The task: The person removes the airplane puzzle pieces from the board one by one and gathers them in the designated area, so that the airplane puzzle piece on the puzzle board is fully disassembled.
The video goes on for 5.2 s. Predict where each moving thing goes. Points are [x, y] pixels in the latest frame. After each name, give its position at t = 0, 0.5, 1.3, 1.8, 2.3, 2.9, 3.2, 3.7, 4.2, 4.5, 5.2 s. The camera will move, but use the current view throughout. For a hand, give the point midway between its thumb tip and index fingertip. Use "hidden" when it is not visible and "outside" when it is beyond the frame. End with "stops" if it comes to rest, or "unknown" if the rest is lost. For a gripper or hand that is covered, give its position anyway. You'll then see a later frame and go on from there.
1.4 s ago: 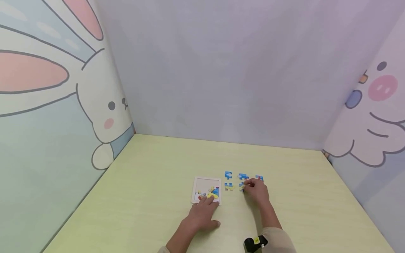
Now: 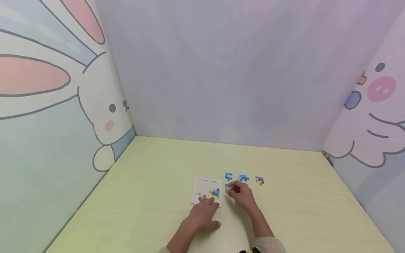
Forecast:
blue and yellow edge puzzle piece: [216, 192] [216, 192] [215, 192] [215, 192] [215, 192] [216, 191] [220, 188] [233, 188] [245, 188] [252, 189] [264, 189]
right hand: [228, 192] [220, 192] [218, 194] [219, 194] [219, 193] [221, 192] [225, 189] [237, 187] [250, 186] [258, 187] [271, 190]

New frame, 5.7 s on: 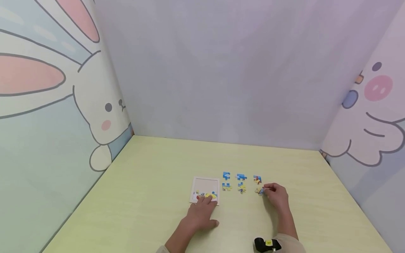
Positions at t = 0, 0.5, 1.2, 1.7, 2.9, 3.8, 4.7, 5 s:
right hand: [268, 192] [266, 191] [265, 192] [257, 191] [204, 187] [196, 196] stops

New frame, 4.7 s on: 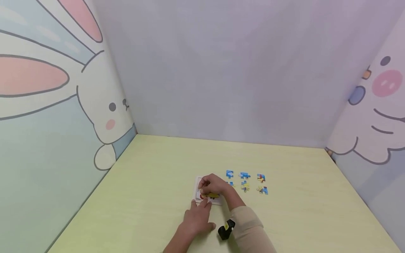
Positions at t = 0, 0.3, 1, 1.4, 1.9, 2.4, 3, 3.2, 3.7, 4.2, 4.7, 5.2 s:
white and red corner puzzle piece: [201, 195] [200, 195] [200, 194] [199, 192] [200, 190] [212, 191] [222, 196] [225, 198] [229, 200] stops
left hand: [213, 218] [213, 218] [213, 218] [213, 218] [213, 219] [213, 219] [213, 219] [213, 219] [213, 219] [213, 219] [216, 217] [224, 218]
right hand: [199, 193] [199, 193] [199, 192] [200, 188] [201, 186] [214, 189] [226, 194] [229, 196] [233, 198] [233, 198] [230, 194] [224, 190]

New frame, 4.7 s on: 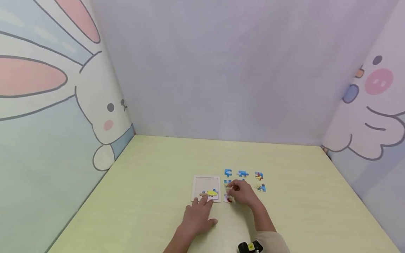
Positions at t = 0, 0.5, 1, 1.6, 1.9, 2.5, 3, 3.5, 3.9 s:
left hand: [214, 215] [223, 215] stops
right hand: [228, 192] [223, 188] [215, 186] [206, 194] [206, 194] [206, 194] [205, 194] [205, 194] [206, 188]

